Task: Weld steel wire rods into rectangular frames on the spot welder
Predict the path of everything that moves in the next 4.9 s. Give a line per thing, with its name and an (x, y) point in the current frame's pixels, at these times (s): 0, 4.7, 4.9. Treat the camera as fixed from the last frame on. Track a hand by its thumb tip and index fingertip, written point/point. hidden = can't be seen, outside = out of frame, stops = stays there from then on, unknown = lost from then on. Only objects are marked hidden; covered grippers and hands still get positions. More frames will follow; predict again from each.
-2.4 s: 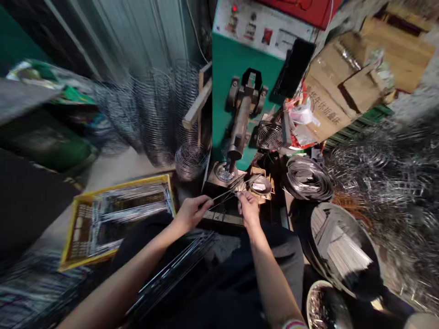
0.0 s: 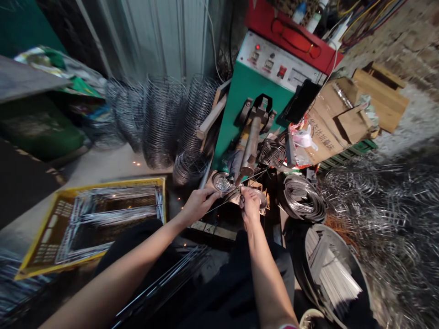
left hand: (221, 194)/(220, 201) outside (102, 328)/outside
right hand: (243, 187)/(242, 192) (251, 226)/(251, 227) (257, 228)/(257, 227)

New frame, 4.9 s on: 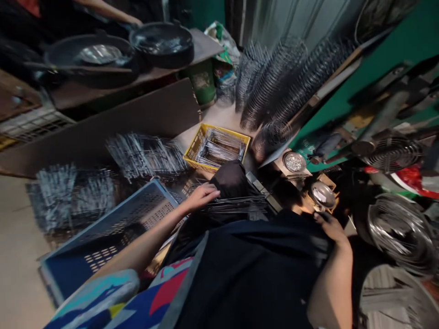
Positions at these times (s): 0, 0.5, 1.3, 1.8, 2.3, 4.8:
bundle of bent steel wires: (232, 207) (234, 203) (238, 200) (226, 204) (235, 199) (266, 220)
left hand: (219, 193)/(217, 199) (217, 201)/(215, 200) (258, 171)/(255, 172) (264, 160)/(263, 162) (228, 190)/(223, 193) unknown
right hand: (316, 214)/(314, 213) (311, 213)/(310, 214) (271, 199)/(268, 193) (244, 205)/(241, 202) (237, 220)/(239, 208) (397, 300)/(395, 291)

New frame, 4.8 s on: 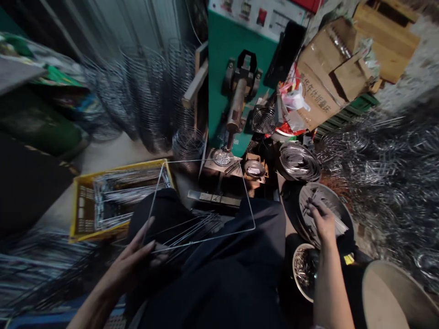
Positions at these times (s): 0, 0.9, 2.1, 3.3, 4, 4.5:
rectangular steel wire frame: hidden (225, 202) (226, 201) (222, 172) (222, 128) (222, 129)
short straight steel rod: (312, 203) (207, 199) (227, 198) (226, 173) (223, 128) (224, 127)
right hand: (309, 206)/(308, 201) (206, 252)/(199, 228) (227, 251)/(220, 226) (227, 218)/(226, 194) (232, 153)/(236, 139) (231, 152)/(236, 140)

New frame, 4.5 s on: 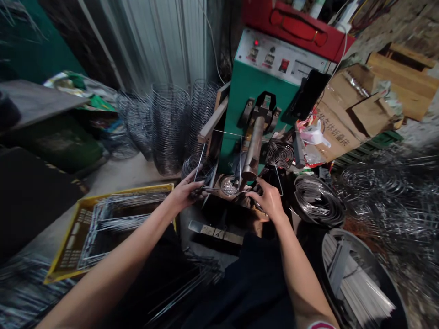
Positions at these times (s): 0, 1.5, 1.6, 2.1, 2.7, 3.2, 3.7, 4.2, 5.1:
rectangular steel wire frame: (239, 164) hidden hidden (254, 230) (239, 224) (239, 229) (244, 219) (235, 210) (236, 199)
right hand: (246, 191)/(253, 177) (343, 293)/(340, 288) (352, 324)/(351, 328) outside (343, 325)/(333, 315) (340, 323)/(336, 317) (331, 293)/(327, 292) (244, 205)/(244, 211) (242, 199)/(243, 206)

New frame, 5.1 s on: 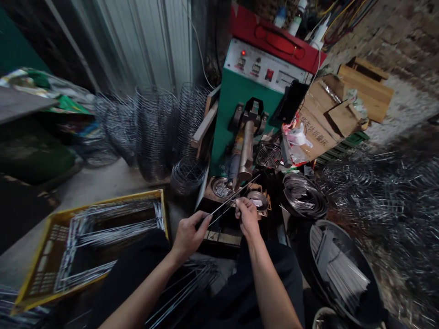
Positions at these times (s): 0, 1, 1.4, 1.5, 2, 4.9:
rectangular steel wire frame: (231, 200) (237, 193) (235, 193) (236, 198) (220, 203) hidden
left hand: (211, 217)/(211, 222) (219, 208)/(219, 213) unknown
right hand: (237, 200)/(238, 207) (243, 194)/(243, 200) (242, 192)/(242, 198) (244, 195)/(243, 203) (221, 263)/(224, 270) (318, 256)/(322, 258)

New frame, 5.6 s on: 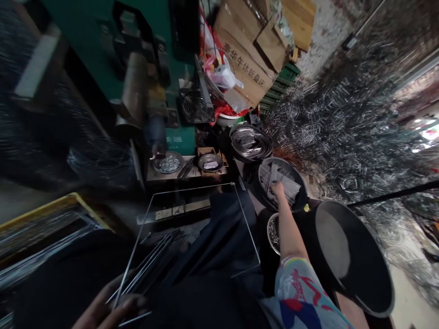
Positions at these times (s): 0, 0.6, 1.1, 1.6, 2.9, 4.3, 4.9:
rectangular steel wire frame: (177, 212) (169, 233) (166, 233) (174, 227) (163, 232) (162, 221) (138, 139)
short straight steel rod: hidden (251, 187) (184, 223) (175, 227) (170, 227) (168, 216) (141, 137)

